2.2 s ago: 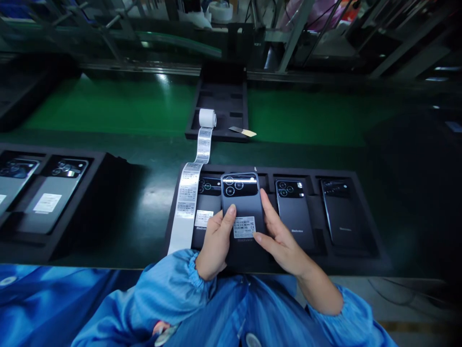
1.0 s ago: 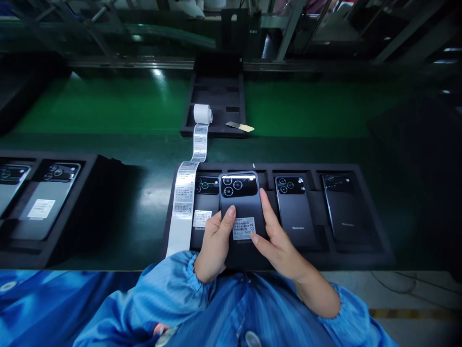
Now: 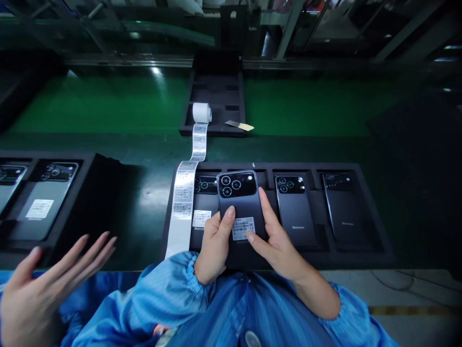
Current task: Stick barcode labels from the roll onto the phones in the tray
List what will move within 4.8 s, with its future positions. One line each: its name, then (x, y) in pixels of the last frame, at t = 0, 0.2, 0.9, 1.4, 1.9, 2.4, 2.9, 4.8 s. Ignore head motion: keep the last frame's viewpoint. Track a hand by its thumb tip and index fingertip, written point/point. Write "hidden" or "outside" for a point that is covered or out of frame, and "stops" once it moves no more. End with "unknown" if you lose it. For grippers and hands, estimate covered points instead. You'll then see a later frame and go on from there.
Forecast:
dark smartphone: (240, 218) (241, 217) (241, 217) (241, 217) (242, 217) (242, 218) (248, 218) (253, 249)
black foam tray of phones: (32, 205) (32, 205) (32, 205) (32, 205) (32, 205) (32, 205) (32, 205) (290, 198)
left hand: (235, 208)/(242, 203) (235, 208)/(243, 205) (236, 206)/(244, 205) (236, 206)/(244, 205) (235, 206)/(245, 203) (236, 206)/(246, 204) (262, 226)/(254, 210) (200, 189)/(198, 169)
right hand: (250, 231)/(261, 191) (251, 232)/(261, 192) (254, 232)/(261, 190) (253, 232)/(261, 191) (251, 232)/(262, 191) (251, 231)/(261, 192) (265, 231)/(267, 196) unknown

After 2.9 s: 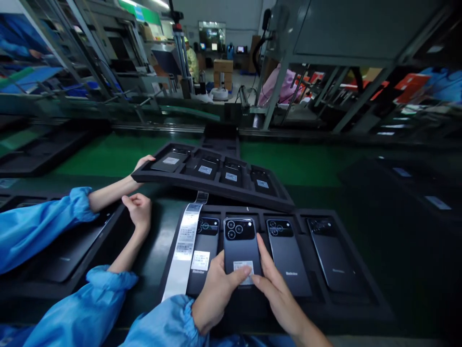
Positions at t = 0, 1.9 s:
dark smartphone: (241, 258) (246, 292)
black foam tray of phones: (215, 174) (281, 242)
left hand: (252, 264)/(246, 250) (202, 228)/(201, 211)

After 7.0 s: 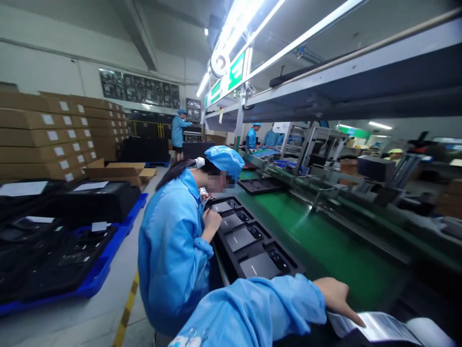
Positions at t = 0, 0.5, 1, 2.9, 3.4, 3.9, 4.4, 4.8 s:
roll of barcode labels with trailing strip: hidden (370, 320) (385, 310) (386, 303) (390, 329) outside outside outside

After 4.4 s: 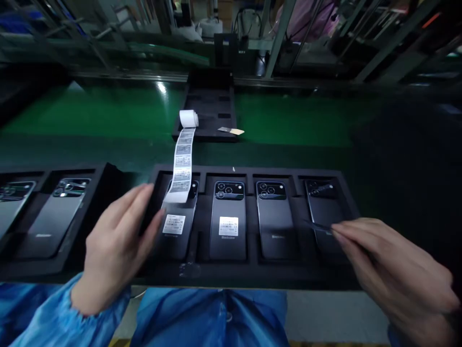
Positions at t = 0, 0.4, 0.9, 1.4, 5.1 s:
barcode label: (319, 227) (283, 212) (278, 219) (277, 218) hidden
left hand: (166, 217)/(158, 188) (268, 303)/(287, 284) (266, 284)/(279, 266) (242, 284)/(231, 233) unknown
right hand: (336, 236)/(332, 234) (291, 206)/(288, 206) (283, 212)/(283, 215) (282, 210)/(282, 213) unknown

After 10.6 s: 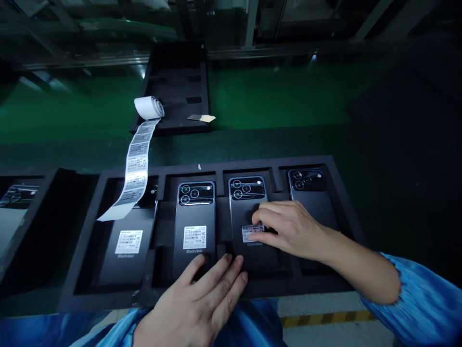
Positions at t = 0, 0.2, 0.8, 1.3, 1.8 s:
right hand: (250, 235)/(257, 227) (247, 242)/(258, 226) (247, 217)/(252, 210) (239, 209)/(234, 185) (250, 221)/(239, 191)

